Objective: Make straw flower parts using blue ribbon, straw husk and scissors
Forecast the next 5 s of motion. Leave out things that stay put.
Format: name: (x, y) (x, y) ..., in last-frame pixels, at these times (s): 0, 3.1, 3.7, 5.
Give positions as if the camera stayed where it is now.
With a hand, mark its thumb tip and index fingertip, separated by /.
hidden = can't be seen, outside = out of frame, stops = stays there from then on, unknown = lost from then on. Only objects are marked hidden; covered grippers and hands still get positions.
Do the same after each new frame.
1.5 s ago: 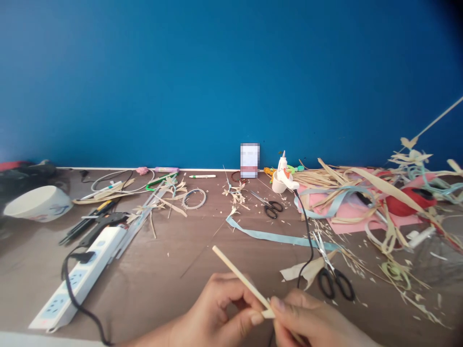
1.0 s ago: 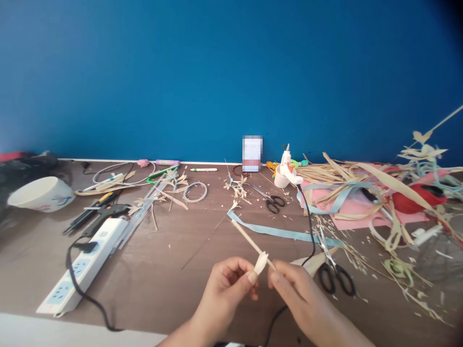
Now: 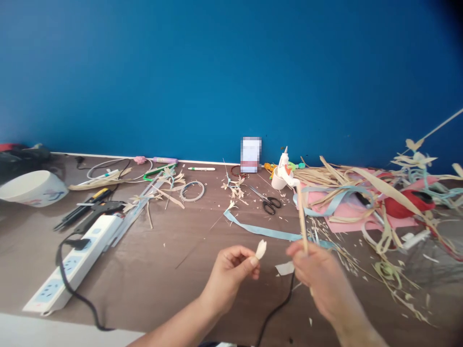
long wooden stick: (305, 247) hidden (349, 268) hidden
small cupped straw husk petal: (260, 251) (260, 203) (286, 218) hidden
left hand: (256, 259)/(255, 265) (255, 209)/(257, 205) (279, 220)/(284, 218) (279, 197)/(281, 197)

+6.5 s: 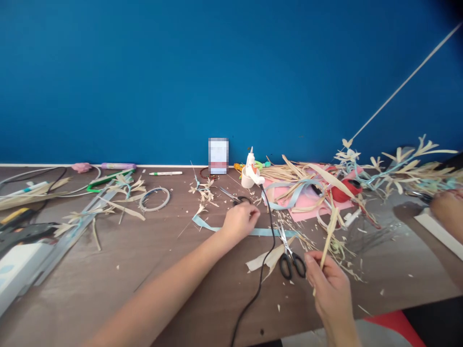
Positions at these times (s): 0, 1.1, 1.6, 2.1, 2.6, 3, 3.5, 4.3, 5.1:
large black-handled scissors: (289, 253) (292, 258) (297, 252) (258, 262) (260, 286) (257, 283) stops
tapered straw husk sheet: (265, 260) (271, 259) (228, 245) (225, 222) (218, 224) (220, 225) (222, 226) stops
left hand: (257, 215)/(259, 217) (256, 257)/(258, 259) (223, 252)/(227, 244) (233, 232)/(229, 235) (227, 230)/(225, 231) (230, 233)/(227, 232) (231, 234)/(228, 233) (230, 234)/(228, 233) (230, 232)/(230, 238)
right hand: (309, 256)/(305, 256) (298, 269)/(298, 267) (295, 266)/(296, 262) (257, 276)/(259, 275) (257, 303)/(268, 300) (254, 298)/(264, 297) (256, 298)/(266, 297) (258, 296)/(267, 295) (256, 294)/(266, 295)

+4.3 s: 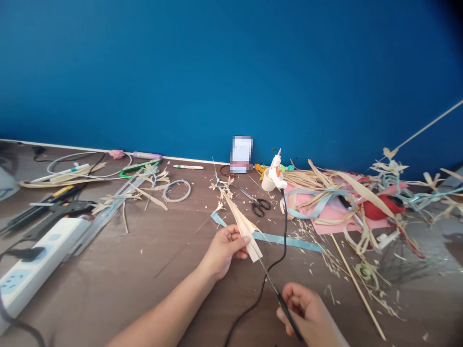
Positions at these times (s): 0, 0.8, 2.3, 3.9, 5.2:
large black-handled scissors: (279, 296) (277, 293) (276, 290) (298, 300) (280, 289)
tapered straw husk sheet: (245, 229) (246, 233) (248, 233) (249, 226) (266, 248)
left hand: (251, 238)/(247, 236) (251, 236)/(250, 242) (254, 244)/(255, 240) (250, 240)/(255, 240) (256, 266)/(264, 246)
right hand: (277, 310)/(286, 311) (274, 307)/(285, 310) (271, 299)/(281, 309) (295, 322)/(307, 321) (279, 300)/(290, 304)

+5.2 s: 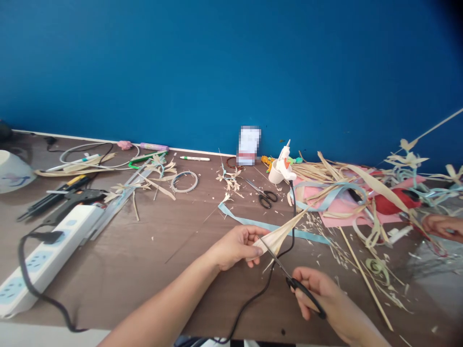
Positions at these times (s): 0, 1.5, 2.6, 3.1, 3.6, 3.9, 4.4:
narrow pointed straw husk petal: hidden hidden (249, 228) (253, 241) (254, 244) (256, 242) (256, 237)
left hand: (265, 255)/(272, 236) (260, 253)/(265, 230) (250, 229)/(247, 229) (258, 243)/(251, 242) (257, 246)/(250, 243) (258, 243)/(252, 242) (258, 237)/(251, 237)
right hand: (289, 288)/(299, 292) (283, 279)/(292, 285) (292, 277)/(299, 284) (286, 287)/(296, 287) (290, 292)/(298, 291) (288, 287)/(297, 289) (285, 284)/(295, 285)

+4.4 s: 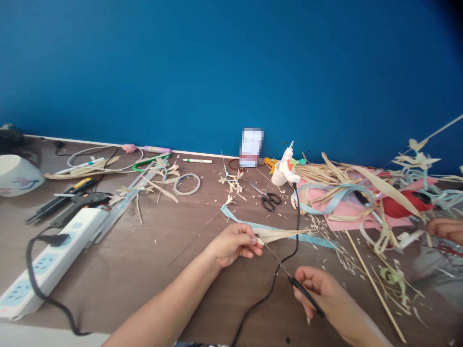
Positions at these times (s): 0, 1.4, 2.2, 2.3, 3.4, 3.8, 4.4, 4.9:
large black-handled scissors: (292, 279) (299, 288) (300, 289) (298, 288) (274, 277) (310, 273) (279, 252) (289, 258)
narrow pointed straw husk petal: (259, 241) (256, 254) (258, 254) (257, 253) (260, 238) (262, 235) (267, 255) (268, 250)
left hand: (261, 241)/(254, 241) (258, 252)/(256, 251) (258, 252)/(255, 251) (258, 251)/(255, 251) (261, 235)/(258, 238) (260, 235)/(263, 236) (272, 256)/(266, 256) (267, 239)/(262, 245)
right hand: (289, 291)/(300, 291) (301, 302)/(308, 298) (301, 301)/(309, 299) (300, 300)/(309, 299) (287, 293)/(287, 287) (312, 288)/(317, 289) (274, 263)/(282, 260) (281, 267)/(288, 263)

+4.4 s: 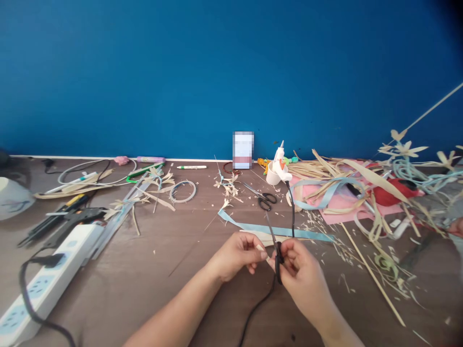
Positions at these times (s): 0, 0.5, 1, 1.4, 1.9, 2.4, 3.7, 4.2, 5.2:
large black-handled scissors: (277, 251) (287, 256) (284, 273) (285, 272) (288, 272) (286, 255) (287, 270) (284, 274) (286, 276)
left hand: (269, 255)/(264, 256) (263, 239)/(260, 245) (264, 238)/(260, 242) (263, 237)/(260, 243) (263, 238)/(261, 246) (265, 243)/(260, 243) (263, 248)/(259, 248) (265, 251)/(260, 250) (267, 252)/(261, 254)
right hand: (272, 262)/(280, 258) (280, 265)/(286, 261) (287, 290)/(296, 288) (286, 287)/(296, 286) (288, 285)/(301, 288) (274, 264)/(283, 261) (283, 281)/(288, 272) (288, 295)/(295, 288) (288, 296)/(302, 293)

